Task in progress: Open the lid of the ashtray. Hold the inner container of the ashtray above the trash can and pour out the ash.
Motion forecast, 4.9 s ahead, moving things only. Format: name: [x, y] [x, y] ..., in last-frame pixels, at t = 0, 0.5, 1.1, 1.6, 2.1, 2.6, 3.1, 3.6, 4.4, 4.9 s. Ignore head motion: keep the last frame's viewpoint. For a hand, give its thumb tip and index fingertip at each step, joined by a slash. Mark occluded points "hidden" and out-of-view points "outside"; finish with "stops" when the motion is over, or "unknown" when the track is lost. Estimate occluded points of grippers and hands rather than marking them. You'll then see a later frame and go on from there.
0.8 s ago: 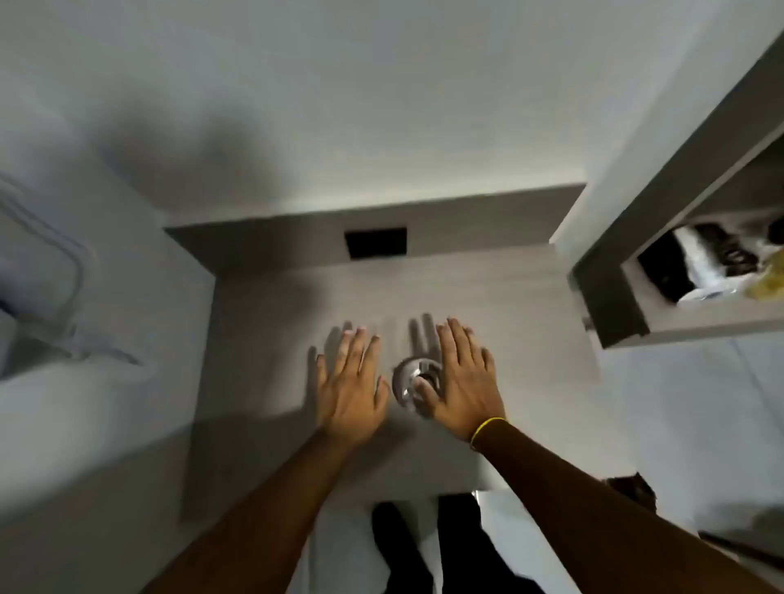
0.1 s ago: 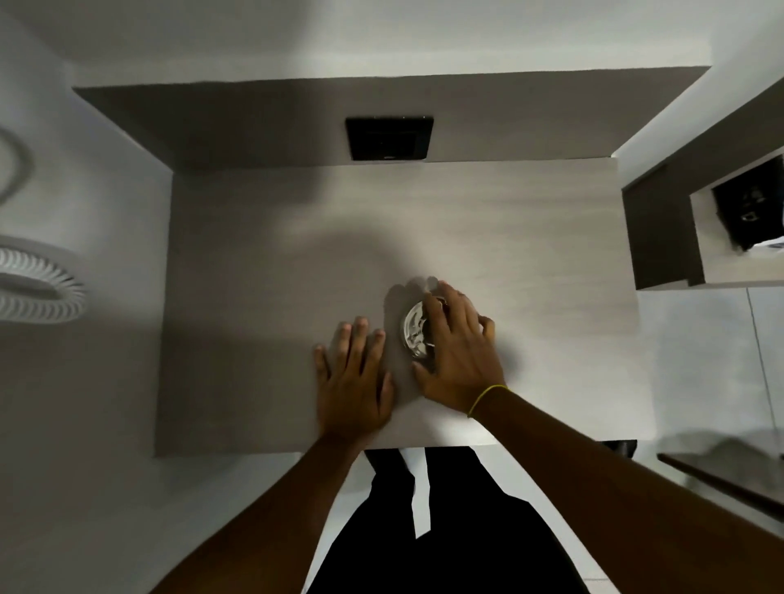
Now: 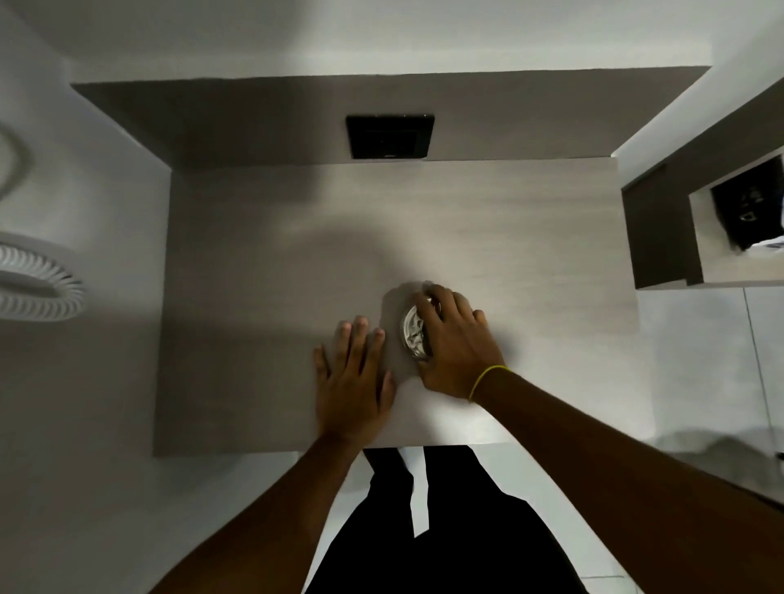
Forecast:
round metal ashtray lid: [428, 327] [431, 327] [439, 326] [514, 320] [516, 326] stops
round metal ashtray bowl: hidden hidden [431, 328] [431, 328] [434, 329] [538, 322] [744, 490] [629, 454] [599, 431] [594, 429]
left hand: [387, 374]/[375, 331] [387, 374]/[374, 329] [387, 371]/[373, 329] [386, 372]/[372, 331] [385, 370]/[371, 331] [459, 352]/[464, 304] [655, 513]/[702, 486] [529, 496]/[574, 482] [527, 481]/[558, 462] [526, 483]/[553, 460]
right hand: [419, 369]/[420, 298] [431, 371]/[419, 302] [435, 365]/[432, 293] [495, 350]/[513, 288] [455, 320]/[453, 295] [565, 350]/[563, 308] [729, 521]/outside [625, 458]/[649, 429] [603, 435]/[608, 408] [601, 430]/[602, 407]

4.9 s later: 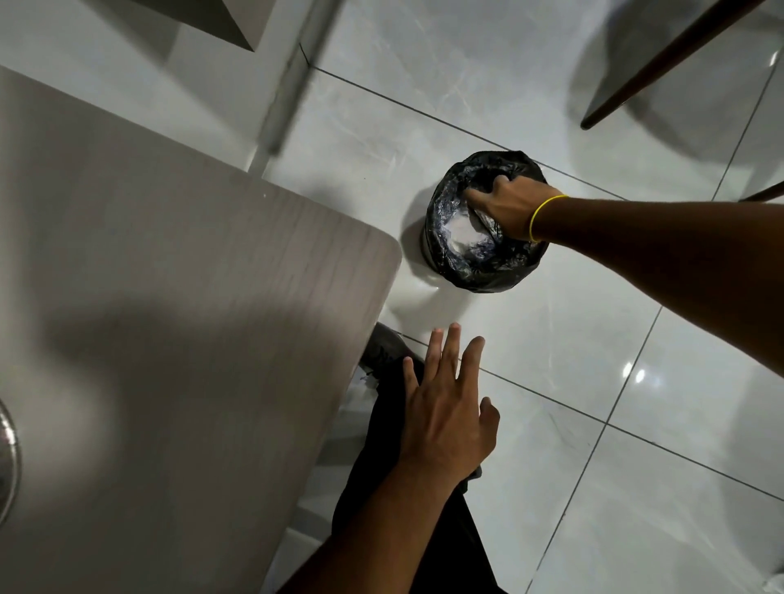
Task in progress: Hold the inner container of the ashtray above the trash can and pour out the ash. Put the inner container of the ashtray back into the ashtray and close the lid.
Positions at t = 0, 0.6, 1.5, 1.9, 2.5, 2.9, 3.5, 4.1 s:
round metal ashtray lid: [5, 463] [5, 463] [5, 463] [5, 463] outside outside outside outside
round metal ashtray bowl: [486, 218] [500, 214] outside outside outside outside hidden hidden
left hand: [486, 397]/[475, 334] [496, 383]/[478, 318] outside outside outside outside outside outside
right hand: [489, 210]/[462, 189] [506, 221]/[509, 187] outside outside outside outside outside outside

